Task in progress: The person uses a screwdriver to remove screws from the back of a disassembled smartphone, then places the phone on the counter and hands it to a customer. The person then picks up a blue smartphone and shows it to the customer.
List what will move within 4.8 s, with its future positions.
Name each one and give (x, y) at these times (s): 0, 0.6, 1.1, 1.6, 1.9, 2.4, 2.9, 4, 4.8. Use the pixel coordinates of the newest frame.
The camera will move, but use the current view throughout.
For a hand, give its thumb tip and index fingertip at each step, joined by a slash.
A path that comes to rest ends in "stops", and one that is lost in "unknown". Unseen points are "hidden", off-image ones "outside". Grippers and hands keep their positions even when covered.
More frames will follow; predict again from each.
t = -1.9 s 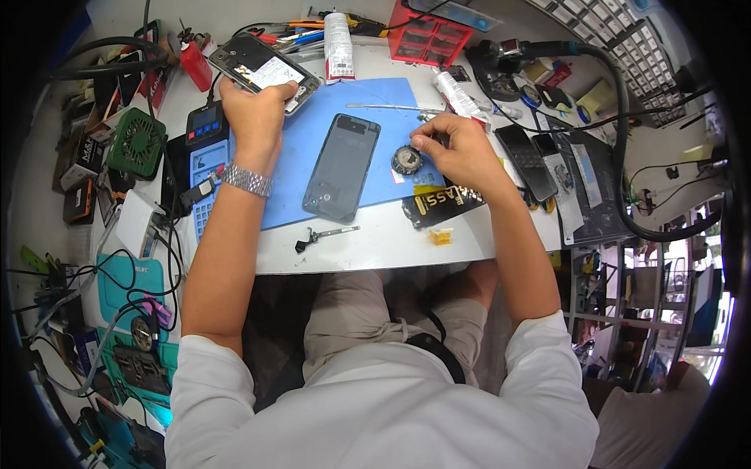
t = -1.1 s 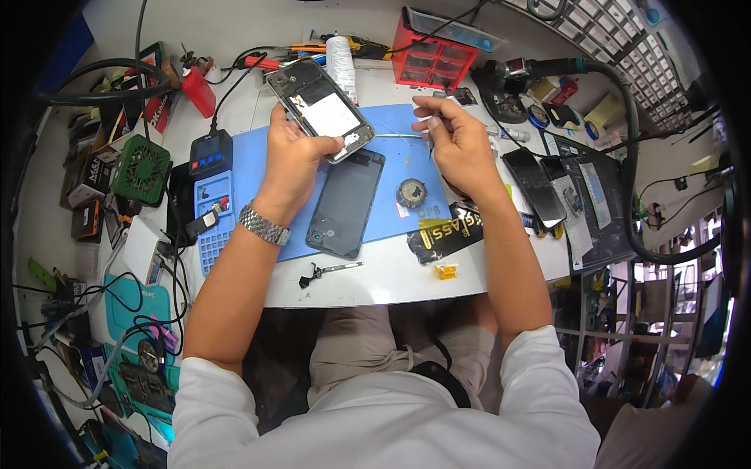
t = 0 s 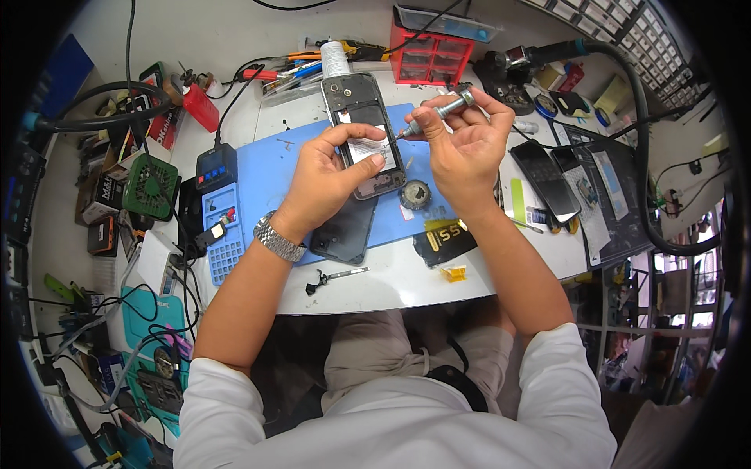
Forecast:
opened smartphone with white battery label: (363, 134) (364, 136) (368, 141) (370, 145) (373, 149) (357, 133) stops
silver precision screwdriver: (437, 113) (438, 117) (439, 120) (434, 124) (441, 121) (418, 131) (411, 131) (412, 135) (405, 133)
left hand: (382, 161)/(383, 137) (382, 156)/(377, 149) (381, 159)/(377, 149) (385, 164)/(378, 152) (382, 155)/(353, 98) (366, 149)/(335, 92) (366, 148)/(333, 93) (368, 150)/(341, 95) (371, 151)/(346, 98)
right hand: (415, 115)/(464, 91) (413, 120)/(465, 94) (408, 131)/(466, 102) (404, 138)/(461, 108) (410, 133)/(470, 104) (388, 149)/(435, 111) (400, 143)/(419, 115) (393, 147)/(423, 117) (395, 144)/(419, 110)

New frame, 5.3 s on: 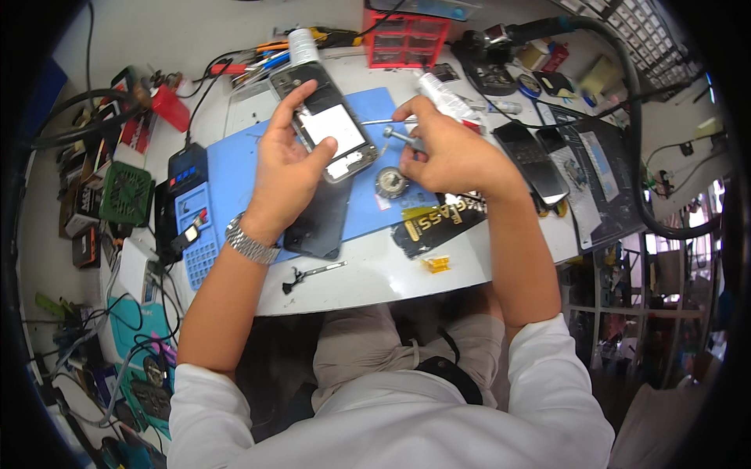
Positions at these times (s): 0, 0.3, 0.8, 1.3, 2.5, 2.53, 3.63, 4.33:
opened smartphone with white battery label: (325, 121) (315, 121) (310, 117) (319, 113) (311, 113) stops
silver precision screwdriver: (410, 141) (380, 125) (336, 122) (355, 105) (362, 106) (362, 104) (396, 111) (387, 112)
left hand: (337, 141)/(312, 86) (322, 137)/(316, 108) (317, 140)/(318, 134) (321, 137)/(323, 136) (322, 143)/(323, 132) (324, 138)/(324, 132) (327, 134)/(323, 107) (327, 134)/(321, 105)
right hand: (407, 162)/(400, 124) (392, 157)/(393, 112) (336, 148)/(349, 97) (348, 119)/(361, 98) (343, 126)/(387, 70) (347, 125)/(390, 67) (378, 126)/(417, 82) (368, 130)/(404, 86)

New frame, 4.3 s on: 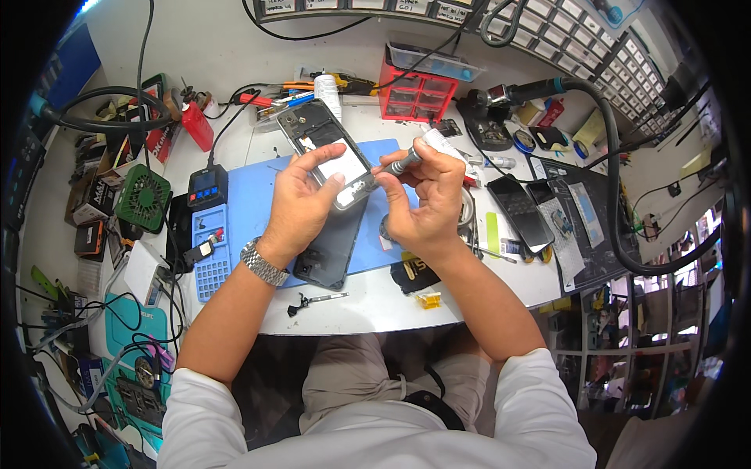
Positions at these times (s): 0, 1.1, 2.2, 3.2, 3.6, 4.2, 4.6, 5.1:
silver precision screwdriver: (398, 165) (371, 152) (375, 156) (373, 157) (371, 157) (382, 143) (393, 155) (405, 168)
left hand: (342, 177)/(339, 150) (325, 175)/(325, 146) (325, 176)/(324, 148) (325, 179)/(324, 148) (323, 175)/(322, 146) (320, 177)/(320, 147) (315, 178)/(315, 154) (330, 178)/(328, 149)
right hand: (380, 179)/(415, 145) (363, 176)/(383, 148) (362, 175)/(384, 152) (360, 177)/(384, 151) (360, 175)/(381, 147) (375, 168)/(384, 138) (380, 215)/(374, 212) (402, 196)/(398, 194)

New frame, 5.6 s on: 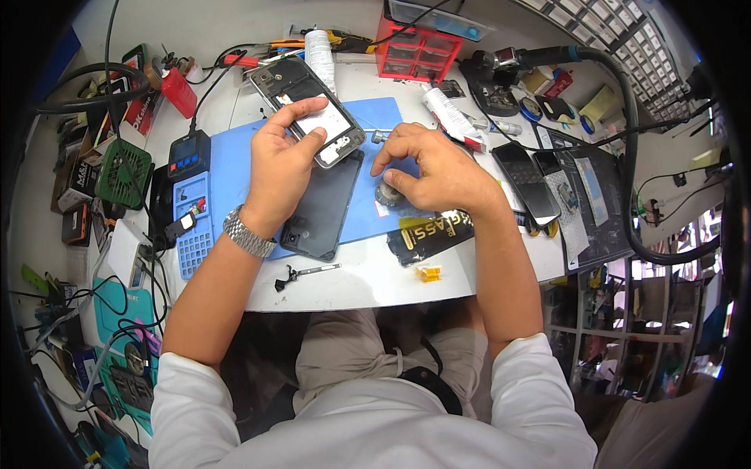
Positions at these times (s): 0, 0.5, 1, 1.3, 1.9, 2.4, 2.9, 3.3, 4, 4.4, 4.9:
opened smartphone with white battery label: (309, 110) (304, 111) (302, 110) (303, 109) (308, 109) (307, 110) (329, 116) (336, 117) (334, 119) stops
silver precision screwdriver: (384, 140) (396, 136) (415, 119) (399, 122) (404, 121) (401, 125) (418, 112) (415, 115) (414, 118) (400, 125) (377, 128)
left hand: (325, 131)/(326, 104) (325, 128)/(323, 101) (324, 126)/(321, 99) (322, 134)/(320, 97) (318, 136)/(322, 100) (322, 137)/(323, 100) (343, 145)/(353, 131) (359, 151)/(359, 141) (345, 143)/(353, 116) stops
right hand: (390, 181)/(383, 177) (395, 157)/(390, 159) (406, 123)/(395, 106) (392, 124)/(405, 83) (396, 118)/(420, 92) (395, 122)/(418, 94) (398, 121)/(449, 93) (395, 126)/(446, 94) (390, 131)/(442, 99) (371, 145)/(416, 106) (364, 149)/(392, 116)

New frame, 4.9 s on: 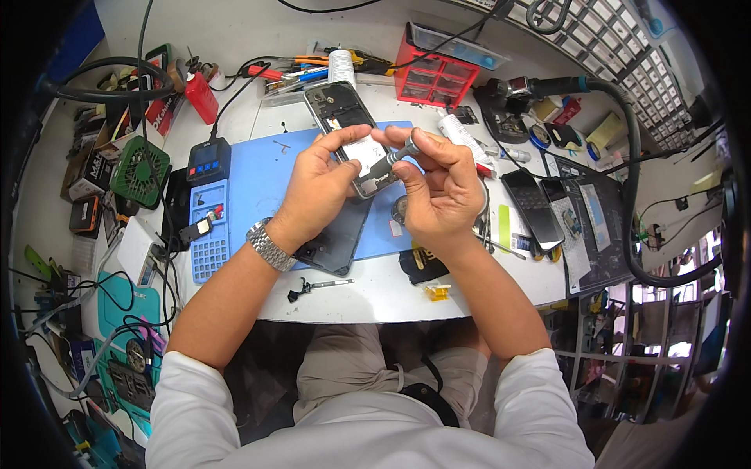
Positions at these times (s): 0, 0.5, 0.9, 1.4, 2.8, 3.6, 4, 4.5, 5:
opened smartphone with white battery label: (351, 137) (329, 130) (333, 130) (344, 132) (335, 131) (331, 128) (329, 133) (329, 134) (331, 146)
silver precision screwdriver: (399, 152) (387, 156) (387, 159) (402, 161) (432, 147) (401, 181) (415, 168) (413, 154) (436, 145)
left hand: (359, 164)/(369, 134) (335, 154)/(336, 121) (341, 162)/(342, 127) (357, 164)/(362, 129) (347, 153)/(349, 122) (343, 146)/(344, 115) (338, 146)/(320, 98) (335, 139)/(309, 95) (329, 134)/(293, 104)
right hand: (384, 170)/(414, 142) (369, 170)/(395, 151) (373, 173)/(394, 146) (387, 170)/(415, 145) (426, 173)/(416, 157) (411, 217)/(407, 208) (414, 212)/(409, 198) (407, 193)/(407, 188) (431, 144)/(426, 114)

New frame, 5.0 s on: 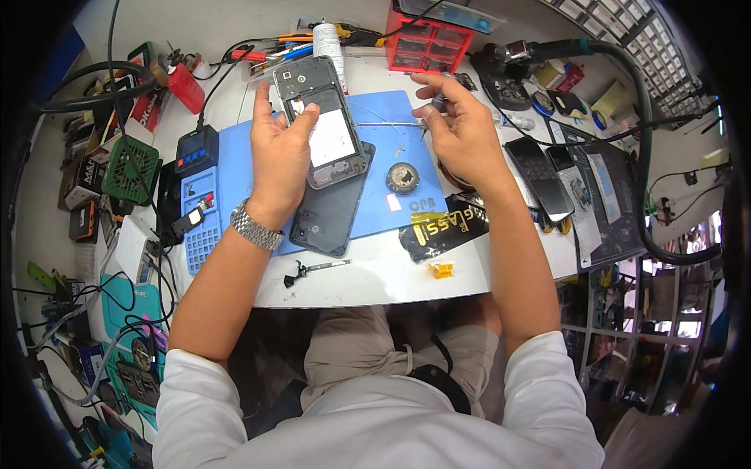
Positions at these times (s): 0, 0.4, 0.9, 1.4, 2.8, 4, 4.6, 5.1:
opened smartphone with white battery label: (320, 122) (333, 130) (362, 163) (364, 166) (365, 166) (367, 173) (366, 169) (362, 170)
silver precision screwdriver: (432, 113) (431, 109) (443, 94) (446, 94) (449, 93) (449, 101) (432, 96) (431, 101)
left hand: (315, 109)/(278, 83) (331, 118)/(312, 90) (363, 151)/(361, 115) (368, 157)/(368, 115) (370, 155)/(364, 112) (377, 162)/(366, 113) (376, 162)/(366, 115) (368, 160)/(365, 120)
right hand: (427, 112)/(419, 81) (419, 115)/(436, 79) (433, 84)/(471, 72) (437, 80)/(470, 75) (438, 83)/(479, 73) (421, 102)/(477, 79) (412, 105)/(456, 75) (427, 99)/(452, 82)

